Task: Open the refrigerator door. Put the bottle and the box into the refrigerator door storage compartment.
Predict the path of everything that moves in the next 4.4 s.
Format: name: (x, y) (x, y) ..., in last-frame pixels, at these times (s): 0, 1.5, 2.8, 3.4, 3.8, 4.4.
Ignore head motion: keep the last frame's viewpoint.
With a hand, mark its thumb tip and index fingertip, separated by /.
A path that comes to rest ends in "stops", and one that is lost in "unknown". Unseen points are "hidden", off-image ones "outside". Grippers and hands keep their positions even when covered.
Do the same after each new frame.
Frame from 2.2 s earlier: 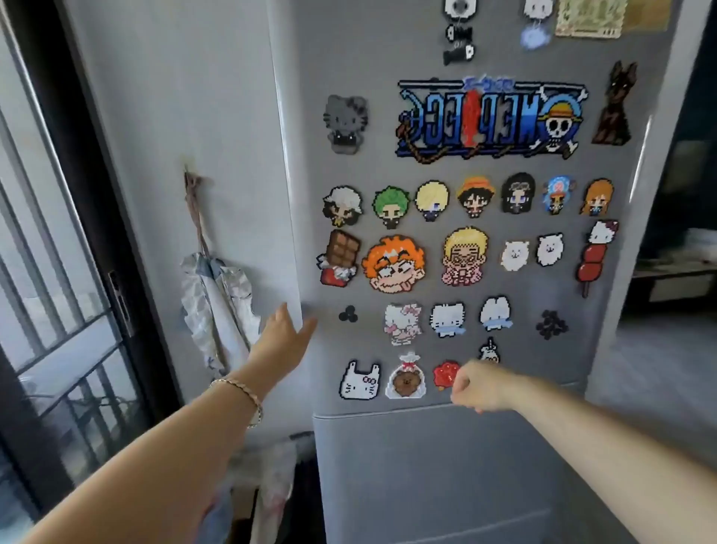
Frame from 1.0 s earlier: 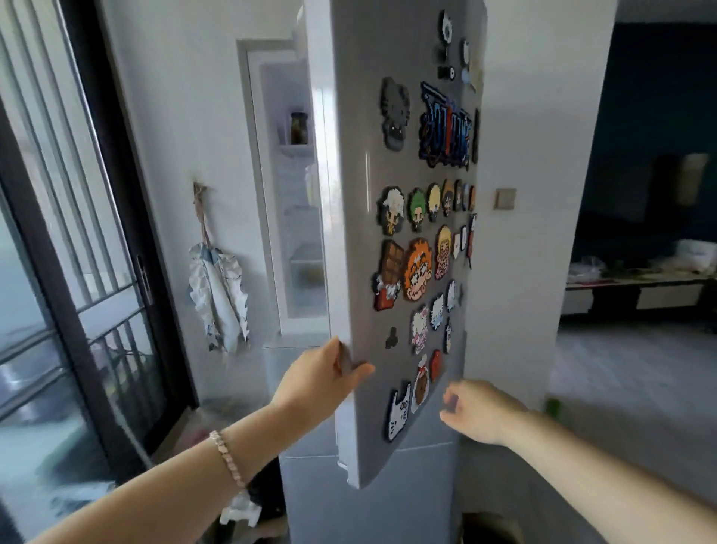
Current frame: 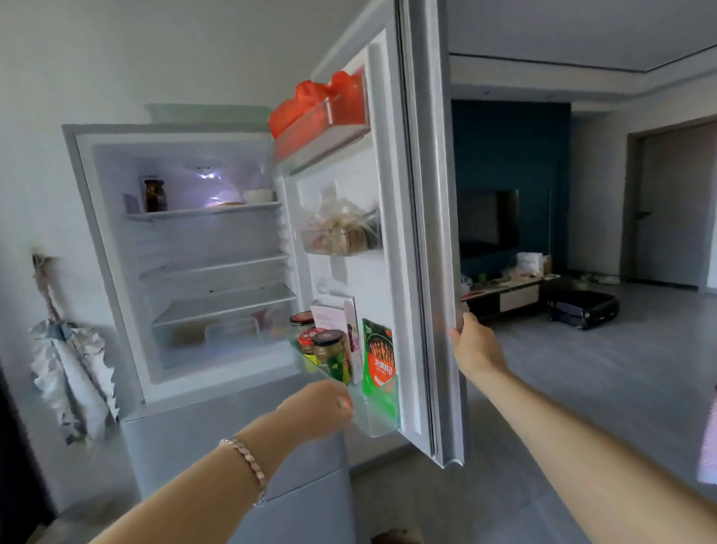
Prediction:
left hand: (347, 403)/(352, 404) outside unknown
right hand: (454, 325)/(456, 325) outside unknown

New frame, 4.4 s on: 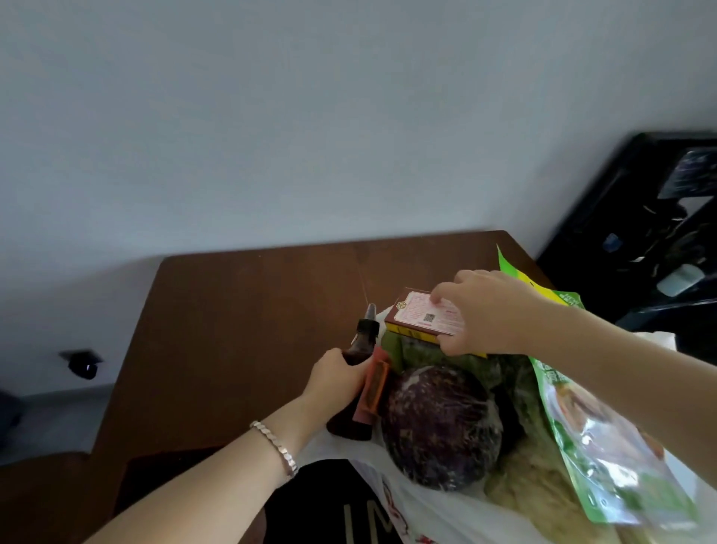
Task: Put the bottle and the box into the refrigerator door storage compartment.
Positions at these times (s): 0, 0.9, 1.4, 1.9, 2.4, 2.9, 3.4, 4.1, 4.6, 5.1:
brown sauce bottle with nozzle cap: (356, 381) (328, 273) (684, 277) hidden hidden hidden hidden hidden hidden hidden
yellow and brown spice box: (435, 321) (440, 252) outside hidden hidden hidden hidden hidden hidden hidden
left hand: (380, 352)/(360, 362) (354, 235)/(329, 235) outside unknown
right hand: (425, 334)/(417, 289) (429, 265)/(465, 208) outside unknown

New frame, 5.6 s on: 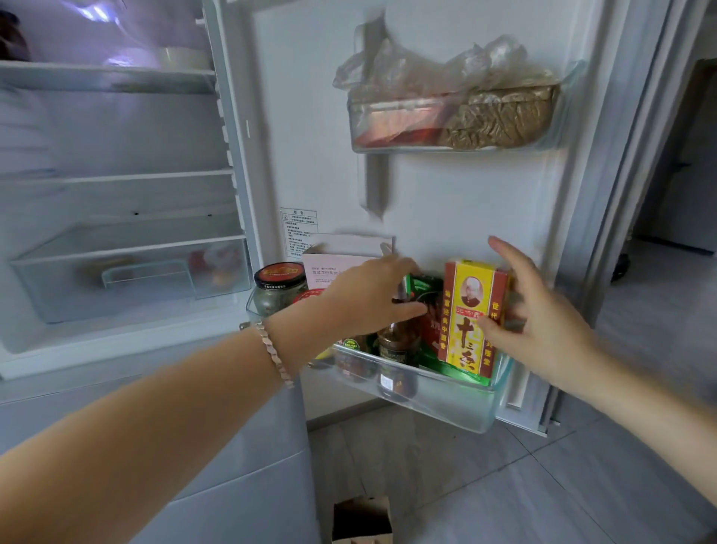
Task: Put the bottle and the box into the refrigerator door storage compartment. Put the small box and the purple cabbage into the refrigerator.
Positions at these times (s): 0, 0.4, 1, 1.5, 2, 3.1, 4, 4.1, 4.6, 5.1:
yellow and brown spice box: (473, 320) (463, 374) (488, 376) stops
left hand: (426, 302)/(420, 268) (408, 318)/(412, 305) (348, 287)/(354, 256) outside unknown
right hand: (467, 321)/(472, 246) (458, 359)/(458, 330) (379, 335)/(365, 325) outside unknown

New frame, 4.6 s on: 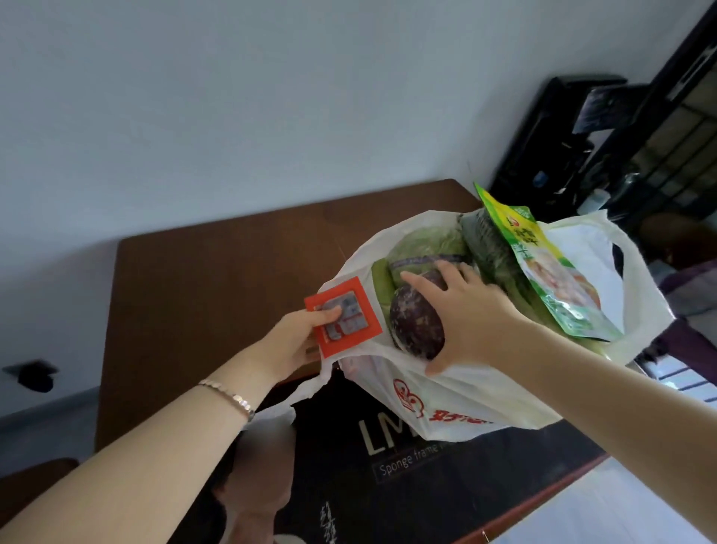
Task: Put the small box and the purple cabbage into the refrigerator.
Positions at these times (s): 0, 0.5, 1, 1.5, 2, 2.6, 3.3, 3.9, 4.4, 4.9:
small red packet: (343, 317) (343, 297) (365, 263) outside hidden hidden hidden hidden hidden hidden
plastic-wrapped purple cabbage: (429, 315) (437, 310) (544, 307) hidden hidden hidden hidden hidden hidden hidden
left hand: (345, 313)/(351, 310) (343, 289)/(351, 286) (382, 240)/(386, 240) outside unknown
right hand: (420, 370)/(401, 266) (411, 348)/(452, 265) (529, 352)/(592, 247) unknown

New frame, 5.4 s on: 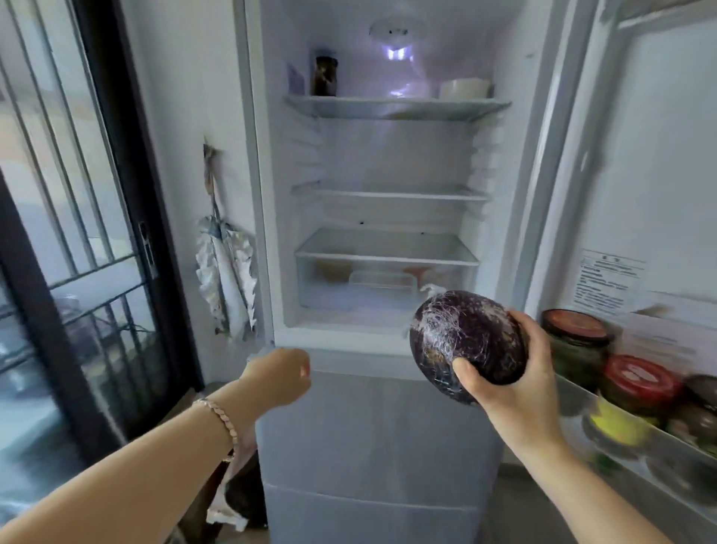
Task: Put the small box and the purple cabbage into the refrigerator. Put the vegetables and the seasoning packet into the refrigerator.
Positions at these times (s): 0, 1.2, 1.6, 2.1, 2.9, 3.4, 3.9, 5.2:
plastic-wrapped purple cabbage: (468, 344) (347, 220) (334, 214) (334, 212) (335, 217) stops
left hand: (300, 370)/(308, 373) (325, 252)/(323, 255) (325, 255)/(325, 253) (322, 258)/(326, 248) (307, 275)/(305, 277) outside unknown
right hand: (461, 377)/(502, 308) (340, 232)/(358, 202) (323, 219)/(353, 209) (331, 227)/(355, 211) (338, 264)/(337, 262) outside unknown

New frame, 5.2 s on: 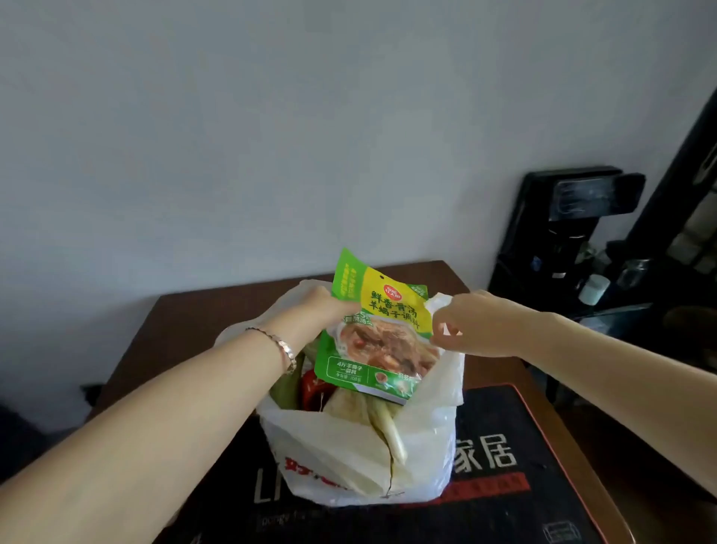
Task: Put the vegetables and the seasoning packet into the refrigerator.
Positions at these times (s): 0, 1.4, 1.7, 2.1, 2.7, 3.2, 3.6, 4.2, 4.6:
green and yellow seasoning packet: (379, 331) (262, 219) (454, 161) hidden hidden hidden hidden hidden hidden
plastic-wrapped bunch of green onions: (375, 409) (429, 279) (650, 312) hidden hidden hidden hidden hidden hidden
left hand: (363, 304)/(350, 314) (281, 208)/(259, 232) (450, 140)/(414, 172) unknown
right hand: (424, 334)/(431, 333) (400, 265)/(427, 235) (617, 258)/(634, 260) unknown

